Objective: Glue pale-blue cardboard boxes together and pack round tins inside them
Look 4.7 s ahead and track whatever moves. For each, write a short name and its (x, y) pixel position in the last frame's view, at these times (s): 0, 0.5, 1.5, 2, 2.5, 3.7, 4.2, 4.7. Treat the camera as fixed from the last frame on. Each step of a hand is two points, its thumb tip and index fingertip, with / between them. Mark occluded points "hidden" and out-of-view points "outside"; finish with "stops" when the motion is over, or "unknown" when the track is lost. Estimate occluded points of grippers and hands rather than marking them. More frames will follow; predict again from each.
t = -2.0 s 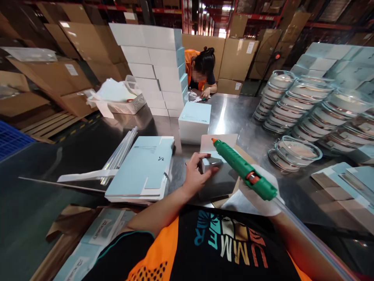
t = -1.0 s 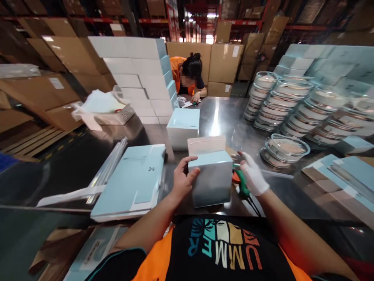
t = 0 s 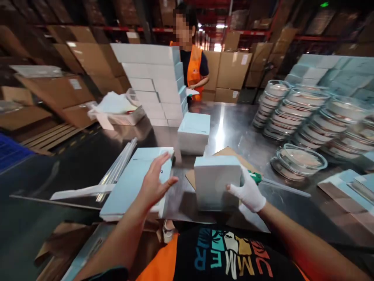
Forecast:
pale-blue cardboard box: (217, 182) (210, 156) (198, 118) stops
pale-blue cardboard box: (138, 179) (138, 179) (144, 180) (211, 201) (234, 185) (271, 242) (259, 196) (240, 182)
left hand: (177, 178)/(169, 155) (138, 178)/(124, 180) (125, 174)/(117, 176) (175, 196)/(180, 183) (218, 188)/(204, 172) (201, 209)/(224, 208) (227, 190)/(227, 169) (230, 193)/(220, 175)

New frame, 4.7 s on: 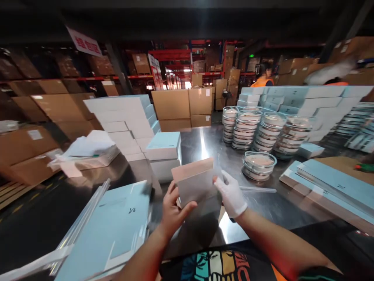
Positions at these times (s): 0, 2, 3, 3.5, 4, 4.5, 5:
green hot glue gun: hidden (236, 174) (236, 186) (236, 186) (236, 186) (236, 186) hidden
pale-blue cardboard box: (197, 191) (195, 198) (200, 204) (178, 160) (240, 157) (226, 166) (213, 206)
round tin with clear lid: (259, 160) (259, 160) (259, 160) (260, 163) (267, 159) (278, 155) (214, 199)
left hand: (197, 204)/(189, 191) (190, 190)/(182, 180) (188, 197)/(190, 192) (176, 181)/(139, 152) (233, 174)/(233, 171) (214, 185)/(204, 173) (199, 228)/(190, 206)
right hand: (213, 176)/(211, 177) (226, 177)/(228, 184) (219, 201)/(213, 194) (250, 162)/(249, 153) (247, 172)/(245, 168) (285, 155)/(286, 161) (221, 184)/(221, 182)

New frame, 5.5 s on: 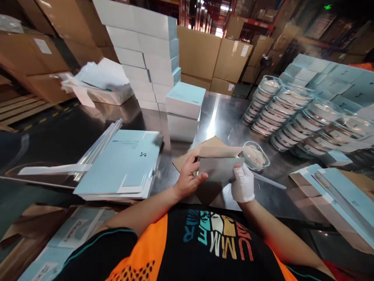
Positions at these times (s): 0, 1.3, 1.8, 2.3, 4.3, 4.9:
green hot glue gun: hidden (276, 158) (235, 170) (238, 176) stops
pale-blue cardboard box: (217, 170) (209, 167) (213, 165) (209, 169) (207, 124) (207, 124)
left hand: (208, 176)/(205, 167) (199, 160)/(195, 153) (213, 168)/(207, 158) (200, 159)/(197, 152) unknown
right hand: (232, 166)/(228, 160) (252, 175)/(259, 168) (227, 178)/(234, 180) (241, 168)/(242, 178) (247, 110)/(251, 107) (298, 103)/(297, 110)

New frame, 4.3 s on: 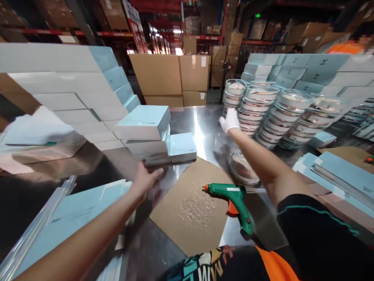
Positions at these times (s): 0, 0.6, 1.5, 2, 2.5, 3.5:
pale-blue cardboard box: (67, 222) (67, 222) (67, 222) (91, 229) (111, 206) (174, 210)
stack of round tins: (258, 101) (260, 101) (283, 155) (284, 176) stops
right hand: (220, 118)/(223, 114) (267, 97)/(268, 105) (289, 145)/(286, 150) (275, 162)/(277, 151) (188, 219)/(184, 198) outside/(176, 202)

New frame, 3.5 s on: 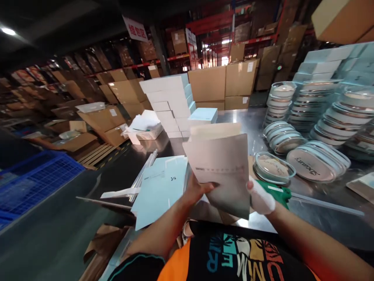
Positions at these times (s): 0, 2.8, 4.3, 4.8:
green hot glue gun: (276, 192) (266, 196) (258, 190) (258, 190)
pale-blue cardboard box: (221, 170) (229, 186) (198, 125) (222, 183)
round tin with clear lid: (273, 167) (273, 167) (271, 168) (268, 177)
left hand: (209, 182)/(207, 163) (217, 171)/(210, 162) (188, 157)/(173, 139) (218, 201)/(204, 179)
right hand: (246, 184)/(224, 163) (266, 185)/(272, 199) (281, 174)/(278, 175) unknown

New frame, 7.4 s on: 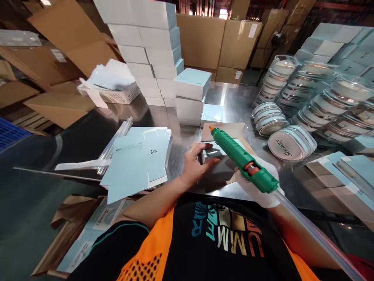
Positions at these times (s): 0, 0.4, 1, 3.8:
green hot glue gun: (243, 159) (266, 147) (261, 163) (261, 163)
pale-blue cardboard box: (219, 156) (216, 155) (221, 161) (229, 100)
pale-blue cardboard box: (137, 162) (137, 162) (137, 162) (210, 152)
left hand: (219, 158)/(212, 147) (210, 152)/(204, 143) (213, 157)/(208, 148) (207, 158)/(186, 129)
right hand: (236, 168)/(237, 168) (249, 155)/(250, 158) (236, 150)/(235, 141) (241, 157)/(230, 132)

